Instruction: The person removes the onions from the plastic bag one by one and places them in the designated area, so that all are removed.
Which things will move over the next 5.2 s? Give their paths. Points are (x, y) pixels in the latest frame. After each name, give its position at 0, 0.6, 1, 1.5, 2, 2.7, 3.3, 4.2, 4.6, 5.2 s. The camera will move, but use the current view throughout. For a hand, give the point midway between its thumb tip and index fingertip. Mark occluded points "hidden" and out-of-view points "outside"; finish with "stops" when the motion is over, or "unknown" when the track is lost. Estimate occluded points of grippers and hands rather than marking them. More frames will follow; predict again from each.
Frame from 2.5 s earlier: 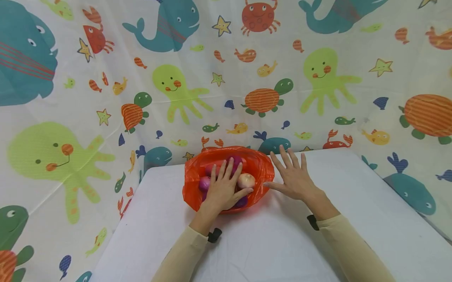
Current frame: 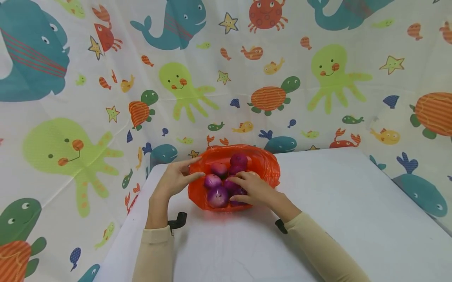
dark purple onion: (239, 198) (239, 198) (239, 198) (242, 185) (263, 157) (289, 147) (306, 150) (337, 160) (340, 162) (343, 164)
right hand: (226, 191) (227, 200) (228, 200) (231, 186) (254, 158) (280, 146) (299, 146) (336, 158) (339, 161) (344, 162)

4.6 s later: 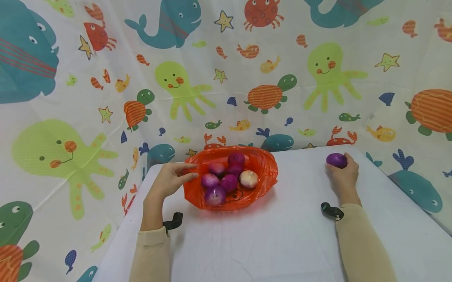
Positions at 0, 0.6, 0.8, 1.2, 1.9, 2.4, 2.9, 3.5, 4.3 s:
right hand: (336, 159) (341, 160) (340, 160) (338, 151) (294, 132) (271, 137) (250, 149) (226, 167) (204, 192)

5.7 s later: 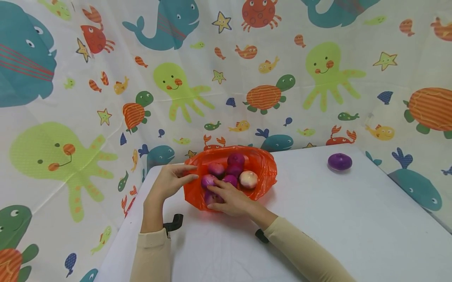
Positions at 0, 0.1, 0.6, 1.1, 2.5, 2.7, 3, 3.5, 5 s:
purple and cream onion: (215, 198) (215, 198) (215, 200) (216, 202) (226, 182) (230, 176) (235, 169) (248, 159) (291, 147)
right hand: (204, 197) (204, 198) (204, 200) (205, 203) (217, 183) (222, 176) (227, 169) (241, 159) (286, 146)

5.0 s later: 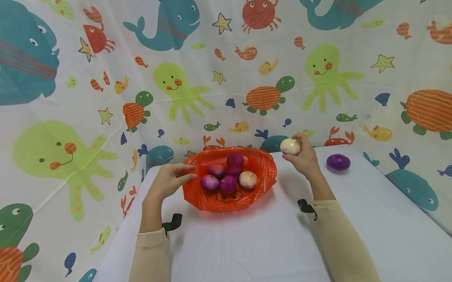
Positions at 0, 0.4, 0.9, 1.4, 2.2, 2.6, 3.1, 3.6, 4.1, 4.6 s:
purple and cream onion: (290, 147) (296, 150) (305, 154) (311, 159) (315, 164) stops
right hand: (285, 146) (290, 148) (300, 152) (308, 157) (312, 161) (312, 162) (314, 162) (305, 147) (278, 139) (252, 151)

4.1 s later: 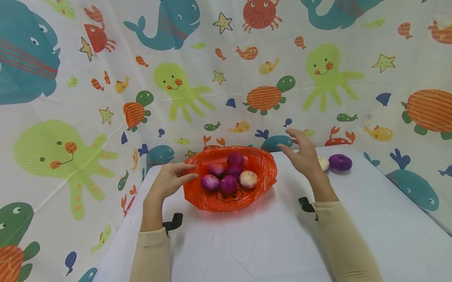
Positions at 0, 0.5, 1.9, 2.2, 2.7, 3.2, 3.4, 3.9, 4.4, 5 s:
pale pinkish-white onion: (248, 179) (248, 179) (248, 179) (247, 179) (247, 179) (246, 179) (246, 180) (246, 182) (245, 173) (249, 159)
right hand: (278, 139) (253, 150) (234, 175) (236, 176) (238, 180) (239, 182) (239, 183) (239, 184) (238, 174) (243, 161)

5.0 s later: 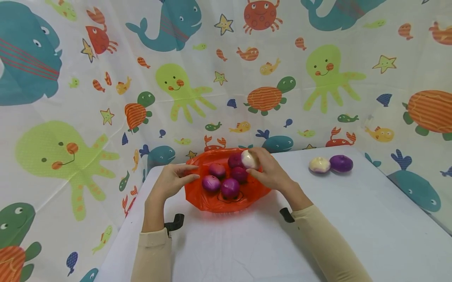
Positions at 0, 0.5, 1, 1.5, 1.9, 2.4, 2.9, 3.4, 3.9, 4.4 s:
pale pinkish-white onion: (249, 160) (255, 156) (266, 152) (274, 149) (280, 148) (285, 150) (290, 155) (294, 158) (296, 163) (298, 165)
right hand: (244, 162) (250, 157) (260, 153) (268, 150) (273, 149) (279, 150) (284, 154) (288, 158) (290, 162) (292, 165)

